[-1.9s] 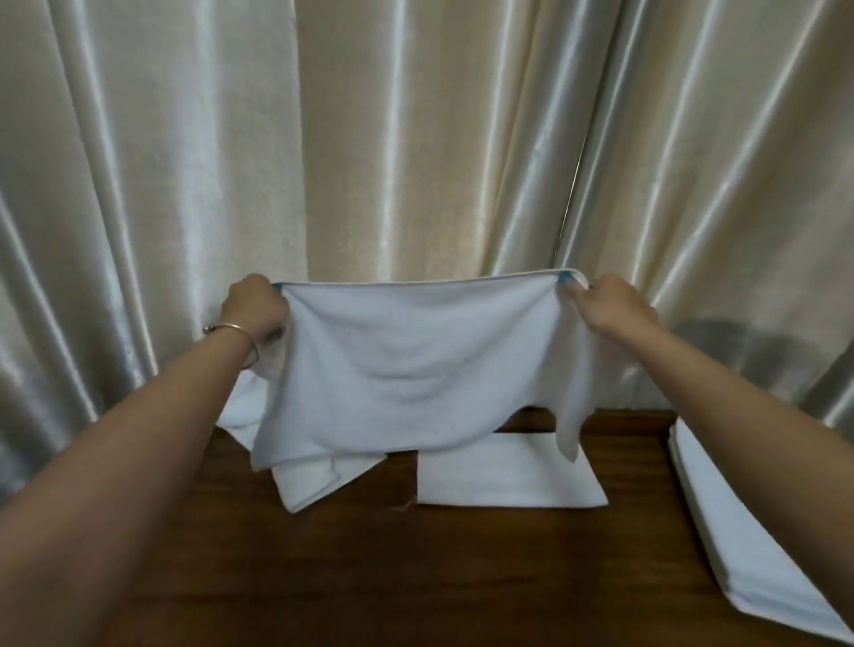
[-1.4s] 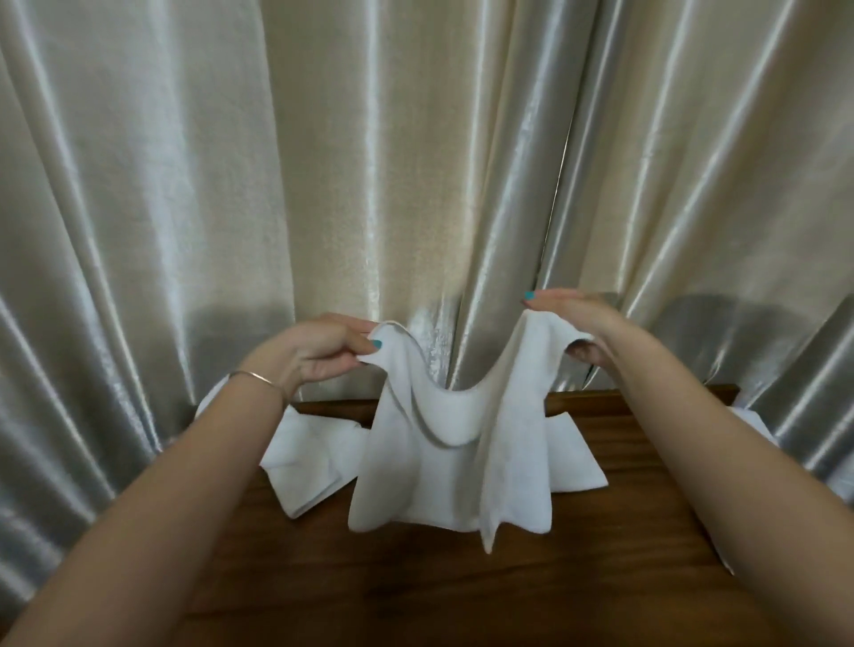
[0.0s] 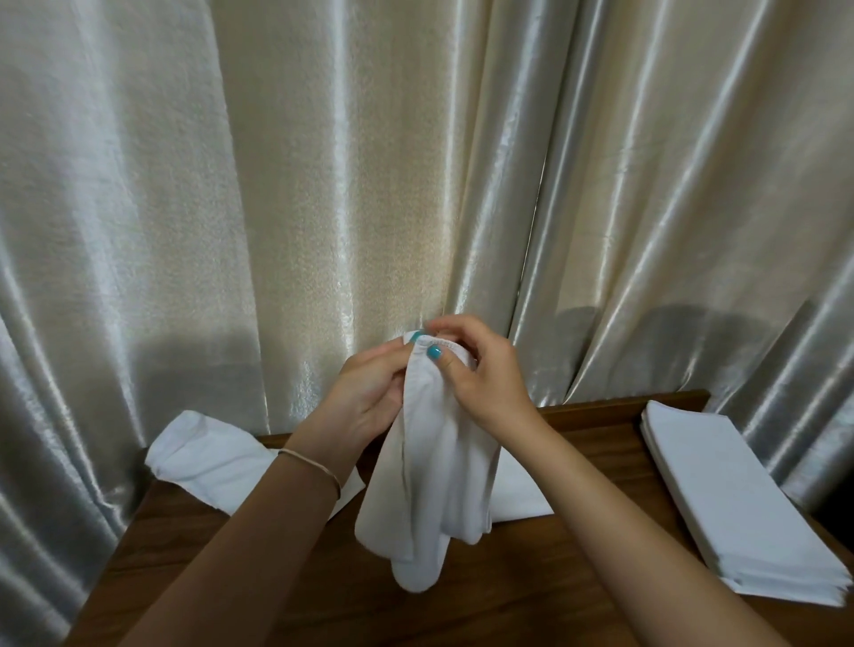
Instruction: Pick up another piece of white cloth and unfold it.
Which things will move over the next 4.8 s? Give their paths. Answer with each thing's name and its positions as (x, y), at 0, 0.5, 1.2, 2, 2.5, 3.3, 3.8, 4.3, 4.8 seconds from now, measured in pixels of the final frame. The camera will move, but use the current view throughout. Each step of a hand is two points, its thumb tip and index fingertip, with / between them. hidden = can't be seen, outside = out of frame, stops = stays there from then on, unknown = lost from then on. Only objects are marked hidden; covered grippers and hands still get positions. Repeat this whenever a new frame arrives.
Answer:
white cloth: (430, 460) (442, 466) (446, 472) (419, 451) (397, 433) (448, 476) (496, 542) (558, 606) (503, 575)
left hand: (436, 354)/(440, 341) (431, 353)/(436, 336) (437, 358)/(447, 341) (402, 315)/(414, 316) (351, 289)/(361, 289) (329, 373)/(335, 367) (333, 429)/(340, 417) (359, 488)/(378, 484) (384, 478)/(385, 493)
right hand: (434, 349)/(427, 334) (435, 349)/(439, 343) (433, 352)/(451, 349) (445, 434)/(444, 429) (470, 498)/(497, 489) (586, 444)/(563, 435) (640, 439)/(637, 432) (743, 474)/(726, 443) (580, 457)/(575, 447)

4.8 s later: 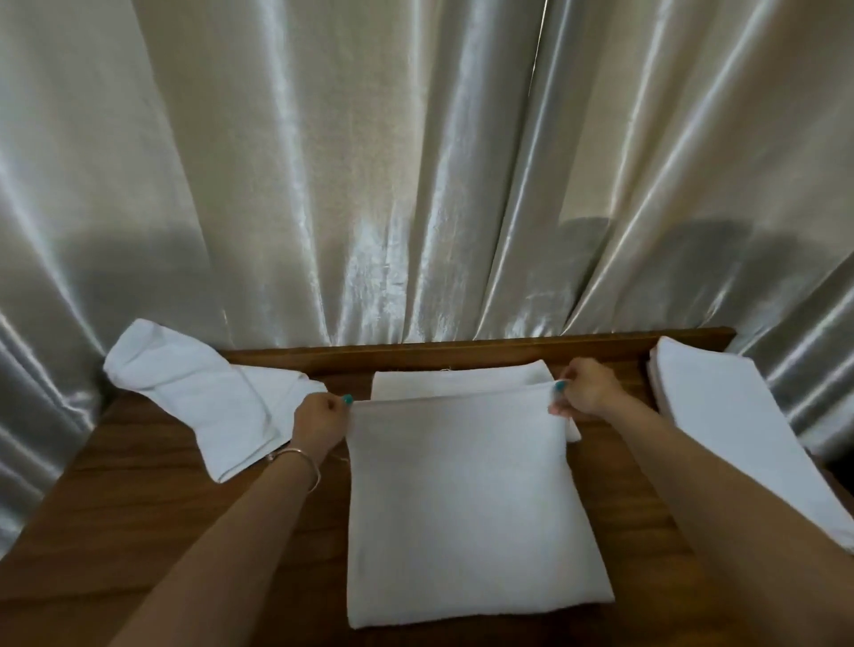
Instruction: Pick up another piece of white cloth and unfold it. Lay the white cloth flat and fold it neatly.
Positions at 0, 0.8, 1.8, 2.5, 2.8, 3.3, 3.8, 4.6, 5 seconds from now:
white cloth: (464, 504) (463, 492) (463, 492) (463, 492) (463, 492) (462, 488) (461, 481) (462, 478) (465, 455)
left hand: (344, 400)/(345, 415) (439, 482)/(418, 441) (396, 633)/(408, 570) outside/(383, 592) (345, 629)/(387, 571) (344, 623)/(370, 589) (352, 607)/(366, 578) (358, 601)/(366, 571) (350, 536)/(358, 506)
right hand: (565, 391)/(562, 380) (494, 493)/(497, 452) (560, 583)/(559, 526) (578, 601)/(571, 546) (577, 601)/(571, 545) (585, 591)/(570, 543) (588, 590)/(569, 543) (599, 575)/(591, 541) (611, 504)/(607, 498)

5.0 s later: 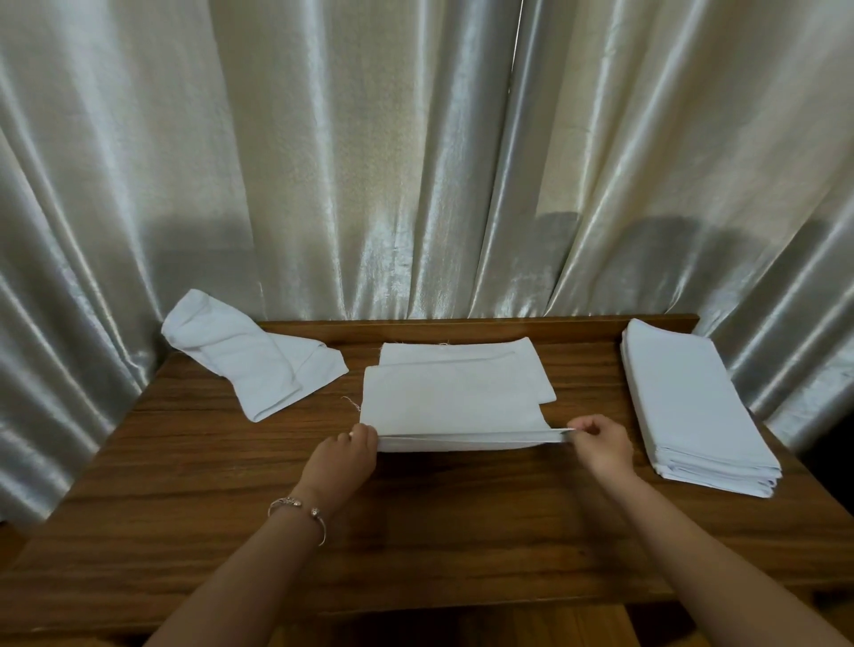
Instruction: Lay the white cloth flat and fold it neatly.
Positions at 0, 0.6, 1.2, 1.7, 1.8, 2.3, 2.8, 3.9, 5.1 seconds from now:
white cloth: (456, 407) (458, 349) (454, 382) (462, 379) (455, 386) (437, 425) (441, 316) (452, 278) (448, 465)
left hand: (360, 448)/(367, 429) (324, 346)/(341, 323) (305, 307)/(332, 270) (312, 332)/(326, 299) (306, 334)/(320, 298) (326, 336)/(341, 326) (336, 234)/(351, 229) (334, 199)/(347, 196) (348, 430)/(353, 434)
right hand: (570, 433)/(567, 428) (555, 337)/(567, 323) (594, 284)/(605, 294) (620, 298)/(637, 312) (611, 297)/(626, 307) (549, 335)/(549, 339) (551, 249)/(552, 252) (581, 209)/(586, 212) (549, 434)/(552, 437)

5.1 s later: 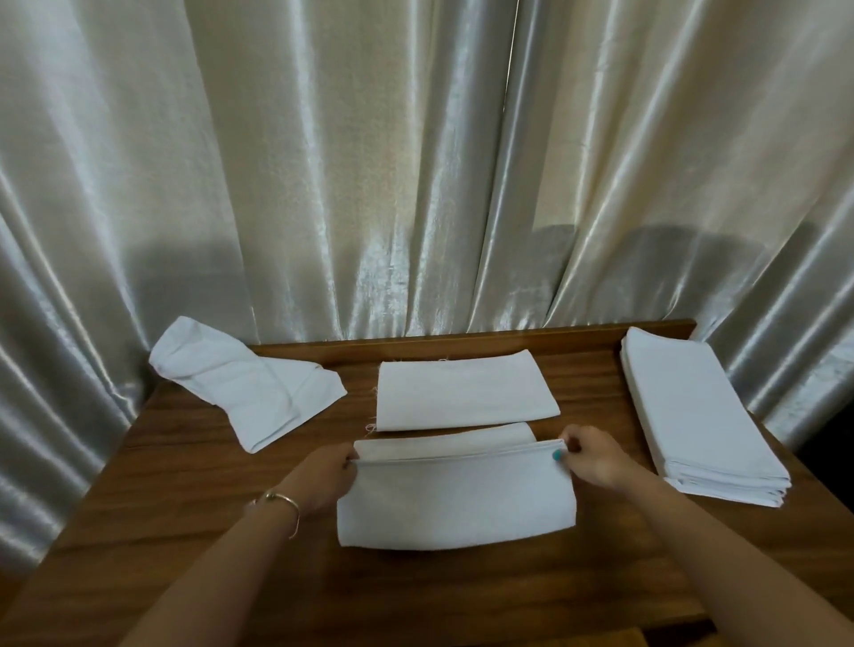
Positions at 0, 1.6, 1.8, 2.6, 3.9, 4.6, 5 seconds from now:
white cloth: (456, 491) (451, 455) (451, 455) (451, 476) (462, 382) stops
right hand: (558, 454)/(561, 457) (484, 445)/(484, 431) (491, 454)/(506, 421) (518, 428)/(522, 443) (464, 373)/(470, 353) (493, 366)/(518, 349) (487, 357)/(515, 345)

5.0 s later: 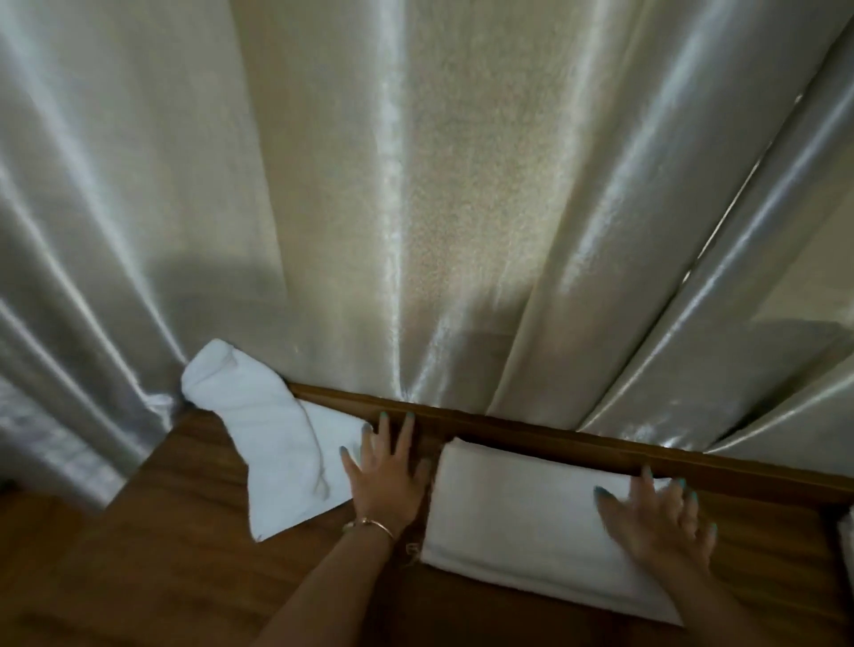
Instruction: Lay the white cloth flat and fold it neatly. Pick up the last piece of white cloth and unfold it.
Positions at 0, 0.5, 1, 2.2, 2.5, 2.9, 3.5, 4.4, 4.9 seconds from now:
white cloth: (278, 440) (273, 427) (64, 474) (333, 566) (366, 564) (380, 585) outside outside outside
left hand: (429, 455)/(403, 413) (273, 419)/(271, 400) (23, 244)/(130, 205) (163, 355)/(152, 378) (173, 342)/(169, 362) (169, 371)/(190, 371) (192, 374)/(167, 374) (341, 446)/(368, 435) (316, 577)/(378, 530)
right hand: (602, 483)/(649, 468) (371, 451)/(370, 406) (119, 280)/(127, 274) outside outside outside outside (361, 557)/(388, 550) (328, 522)/(343, 504)

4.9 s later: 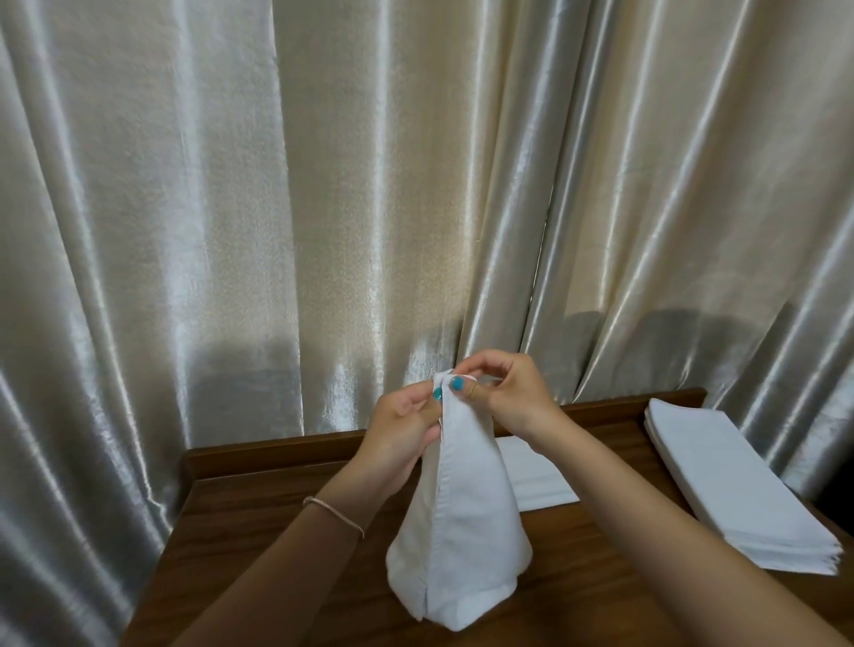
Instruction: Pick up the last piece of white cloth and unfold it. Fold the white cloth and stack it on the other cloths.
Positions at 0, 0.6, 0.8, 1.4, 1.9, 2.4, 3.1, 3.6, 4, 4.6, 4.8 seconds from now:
white cloth: (459, 514) (454, 518) (444, 518) (390, 464) (397, 447) (349, 473) (333, 586) (308, 571) (308, 571) (321, 575) (325, 578)
left hand: (457, 391)/(467, 380) (432, 381)/(450, 387) (411, 378)/(429, 387) (311, 317)/(328, 336) (256, 351)/(275, 367) (196, 388)/(219, 409) (201, 492)/(204, 526) (282, 515)/(271, 480) (420, 546)/(431, 522) (403, 548)/(417, 535) (402, 538)/(411, 528)
right hand: (450, 383)/(451, 378) (426, 386)/(438, 384) (415, 392)/(423, 383) (480, 485)/(491, 463) (500, 370)/(500, 378) (464, 375)/(452, 349) (421, 438)/(410, 440) (379, 515)/(365, 484) (455, 602)/(424, 583) (455, 613)/(442, 607) (440, 603)/(440, 594)

